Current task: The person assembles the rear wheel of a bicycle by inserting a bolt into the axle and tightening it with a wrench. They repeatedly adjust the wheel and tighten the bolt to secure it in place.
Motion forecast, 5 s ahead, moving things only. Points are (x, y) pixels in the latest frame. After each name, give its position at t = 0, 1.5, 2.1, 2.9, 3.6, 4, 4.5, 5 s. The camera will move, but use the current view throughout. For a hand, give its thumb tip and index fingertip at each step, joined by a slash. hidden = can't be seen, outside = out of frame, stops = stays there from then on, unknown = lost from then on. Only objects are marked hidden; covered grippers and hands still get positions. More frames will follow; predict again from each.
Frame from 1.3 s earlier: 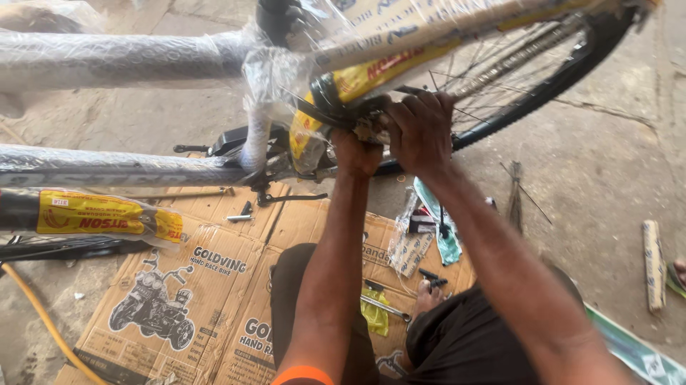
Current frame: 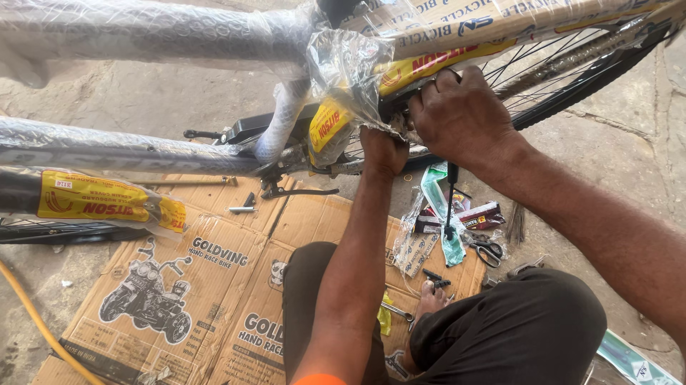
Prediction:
small silver wrench: hidden hidden hidden hidden (445, 92) (464, 93) stops
left hand: (389, 108)/(392, 99) (366, 114)/(381, 96) (367, 107)/(385, 93) (373, 96)/(392, 90) (381, 133)/(383, 122) (405, 109)/(398, 109) stops
right hand: (421, 109)/(435, 108) (442, 122)/(439, 113) (430, 111)/(431, 110) (424, 102)/(423, 92) (446, 119)/(439, 118) (484, 100)/(484, 95) stops

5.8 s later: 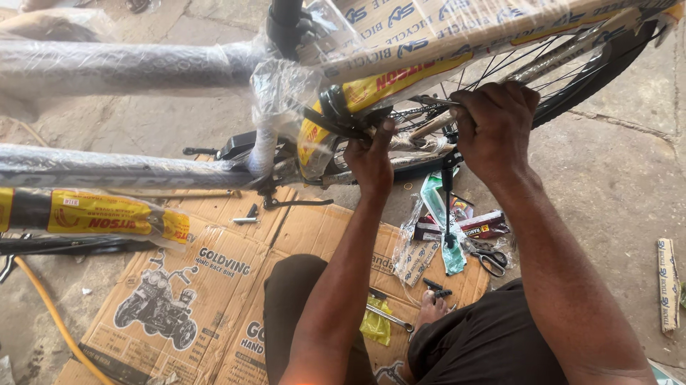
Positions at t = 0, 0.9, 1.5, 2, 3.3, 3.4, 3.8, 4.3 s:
small silver wrench: (439, 102) (583, 106) (584, 87) (530, 91) (437, 133) (405, 116) (372, 94) (368, 110)
left hand: (388, 123)/(385, 121) (387, 122)/(389, 122) (387, 124)/(392, 131) (390, 116)/(398, 121) (401, 112)/(399, 117) (399, 114)/(398, 123) (391, 120)/(394, 124) (395, 124)/(400, 121)
right hand: (458, 109)/(457, 103) (581, 80)/(562, 80) (596, 54)/(573, 48) (518, 69)/(487, 66) (450, 144)/(449, 150) (430, 132)/(420, 120) (380, 104)/(376, 84) (357, 125)/(358, 98)

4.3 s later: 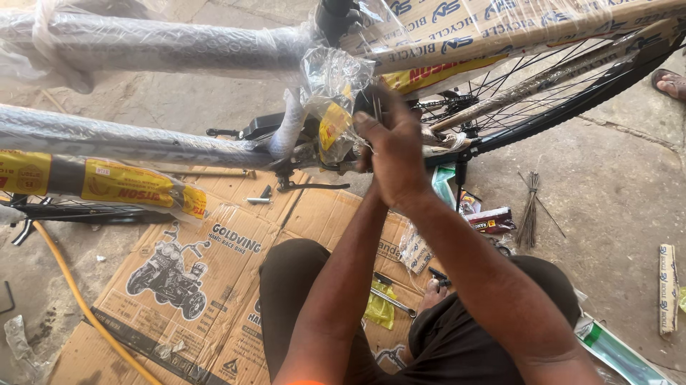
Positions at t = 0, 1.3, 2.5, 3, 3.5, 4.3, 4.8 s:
small silver wrench: (377, 107) (389, 112) (377, 119) (384, 107) (387, 107) (391, 107) (383, 104)
left hand: (402, 124)/(407, 121) (384, 121)/(397, 129) (409, 147)/(407, 146) (395, 158)/(389, 151) (413, 133)/(407, 121) (399, 131)/(398, 117) (397, 164)/(395, 147)
right hand: (366, 120)/(369, 95) (402, 116)/(377, 116) (388, 133)/(368, 125) (393, 114)/(368, 112) (340, 108)/(322, 122) (408, 111)/(403, 128) (390, 110)/(372, 117)

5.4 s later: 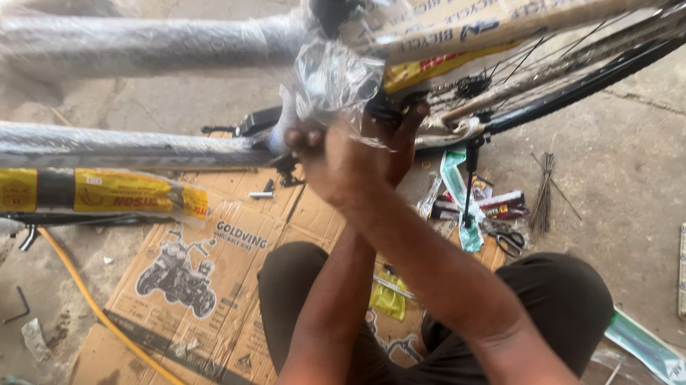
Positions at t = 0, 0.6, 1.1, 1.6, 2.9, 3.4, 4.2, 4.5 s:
small silver wrench: (393, 96) (398, 99) (381, 92) (375, 92) hidden hidden (594, 72) (585, 73)
left hand: (425, 102)/(414, 92) (393, 112)/(404, 115) (405, 135)/(406, 126) (403, 126)/(404, 120) (408, 107)/(409, 105) (417, 108)/(412, 108) (401, 107)/(387, 133) (388, 108)/(391, 117)
right hand: (315, 105)/(312, 115) (411, 100)/(394, 109) (387, 101)/(375, 101) (381, 105)/(361, 104) (337, 76)/(319, 75) (346, 88)/(323, 95) (581, 63)/(558, 64) (516, 90)/(503, 94)

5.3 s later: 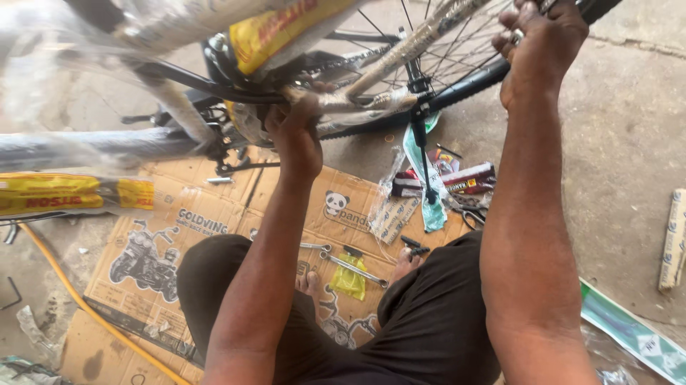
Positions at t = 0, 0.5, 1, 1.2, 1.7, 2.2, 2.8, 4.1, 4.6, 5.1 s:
small silver wrench: (525, 27) (443, 52) (349, 80) (337, 80) (337, 83) (333, 84) (332, 81) hidden hidden hidden
left hand: (303, 94)/(304, 80) (273, 79)/(296, 57) (289, 76)/(301, 57) (292, 73)/(315, 56) (298, 70)/(327, 53) (291, 68)/(320, 50) (294, 68)/(318, 48) (289, 75)/(305, 70) unknown
right hand: (529, 10)/outside (546, 41)/(534, 50) (350, 95)/(354, 90) (344, 94)/(352, 93) (342, 90)/(351, 92) (338, 96)/(342, 97) (340, 95)/(348, 95) (316, 75)/(319, 98) unknown

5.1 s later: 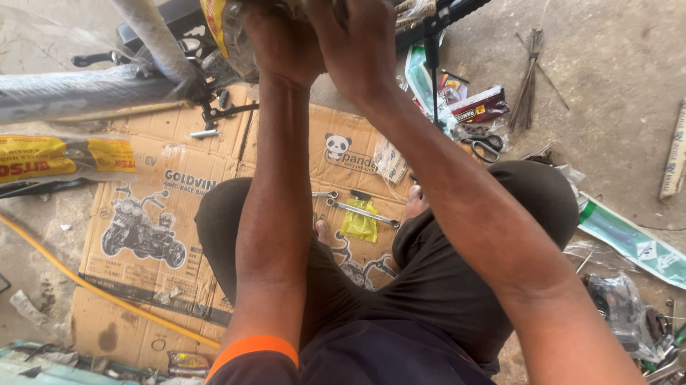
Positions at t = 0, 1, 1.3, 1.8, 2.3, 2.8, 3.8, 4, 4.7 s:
right hand: outside/(331, 10) (325, 3)/outside outside outside outside outside outside outside outside

